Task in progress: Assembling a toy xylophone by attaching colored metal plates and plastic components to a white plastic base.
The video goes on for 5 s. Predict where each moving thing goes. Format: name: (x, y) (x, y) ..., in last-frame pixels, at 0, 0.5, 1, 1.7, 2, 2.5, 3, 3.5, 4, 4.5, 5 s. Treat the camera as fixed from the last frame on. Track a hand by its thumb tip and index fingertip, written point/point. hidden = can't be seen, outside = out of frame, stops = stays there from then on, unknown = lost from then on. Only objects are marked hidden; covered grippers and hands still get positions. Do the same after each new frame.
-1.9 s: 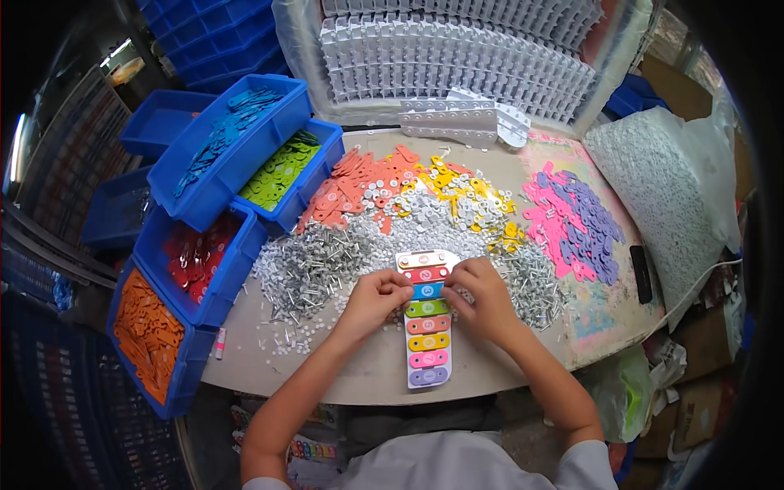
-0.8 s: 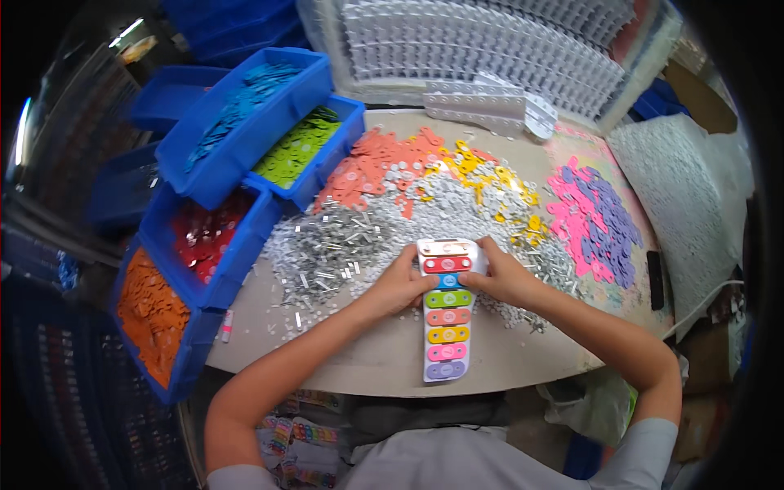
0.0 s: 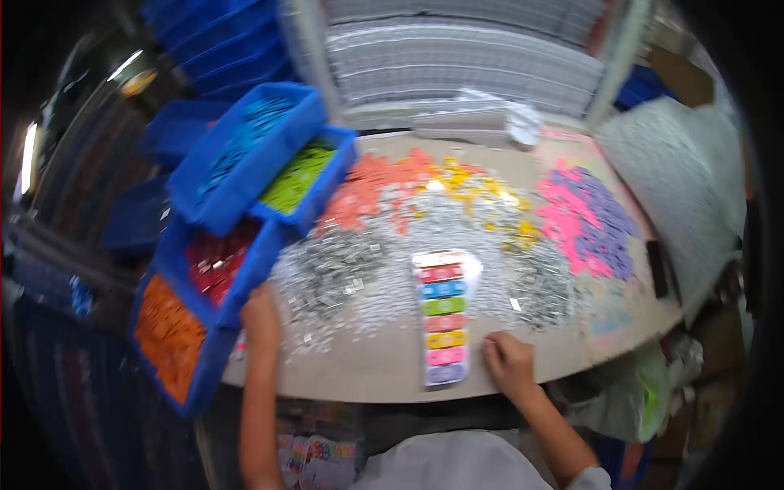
left hand: (264, 295)/(267, 288) (266, 296)/(264, 293) (375, 327)/(373, 323) (429, 305)/(431, 305) (434, 303)/(422, 289) (441, 304)/(428, 295) (444, 307)/(431, 293) (279, 289)/(277, 289) (272, 294)/(269, 299) (366, 333)/(363, 327) (416, 336)/(420, 334)
right hand: (486, 343)/(489, 343) (548, 284)/(551, 281) (568, 260)/(574, 262) (477, 306)/(477, 299) (472, 308)/(472, 301) (464, 303)/(474, 307) (461, 300)/(465, 306) (496, 301)/(500, 304) (553, 279)/(555, 273) (573, 267)/(576, 266) (533, 293)/(533, 286)

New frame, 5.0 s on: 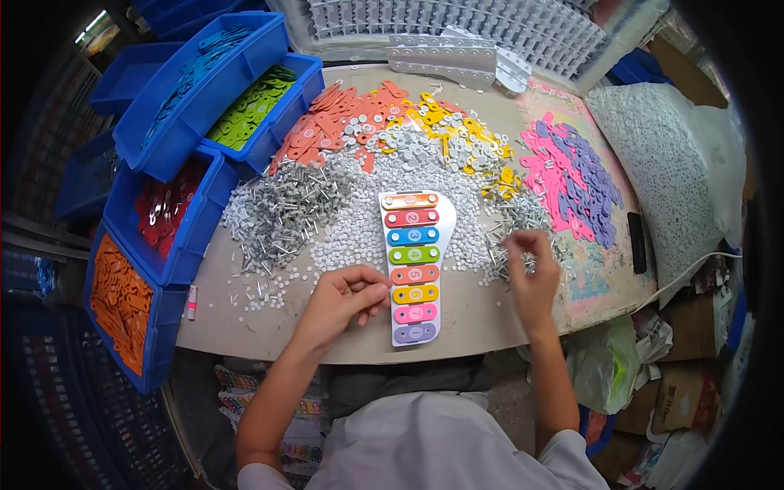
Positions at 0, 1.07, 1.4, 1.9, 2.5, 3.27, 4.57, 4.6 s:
white-headed metal pin: (503, 243) (432, 273) stops
white-headed metal pin: hidden hidden hidden hidden hidden (358, 300) (399, 293) (400, 293)
left hand: (383, 288)/(388, 285) (420, 273)/(404, 249) (419, 272)/(409, 243) (318, 241)/(321, 236) (229, 233)/(226, 233) (349, 303)/(347, 299) (395, 294)/(396, 294) (396, 294)/(397, 294)
right hand: (514, 247)/(514, 239) (432, 270)/(442, 287) (427, 270)/(432, 289) (464, 267)/(461, 279) (458, 312)/(454, 312) (558, 229)/(562, 228) (441, 291)/(440, 292) (441, 291)/(440, 292)

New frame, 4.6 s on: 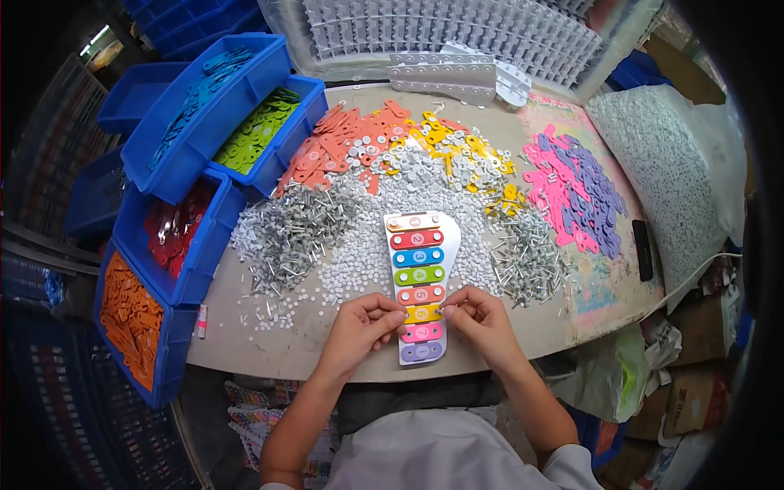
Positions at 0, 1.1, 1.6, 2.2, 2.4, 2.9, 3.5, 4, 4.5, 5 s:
left hand: (402, 314)/(403, 314) (422, 309)/(403, 282) (260, 241)/(255, 242) (245, 251)/(245, 253) (257, 267)/(255, 269) (389, 341)/(399, 339) (406, 334)/(405, 331) (418, 331)/(407, 301) (423, 331)/(416, 301) (278, 255)/(279, 252)
right hand: (445, 310)/(445, 311) (443, 307)/(447, 302) (464, 309)/(465, 310) (500, 300)/(494, 301) (562, 251)/(561, 246) (554, 234)/(557, 233) (446, 330)/(449, 333) (436, 326)/(445, 333) (437, 329)/(437, 342) (471, 321)/(470, 331)

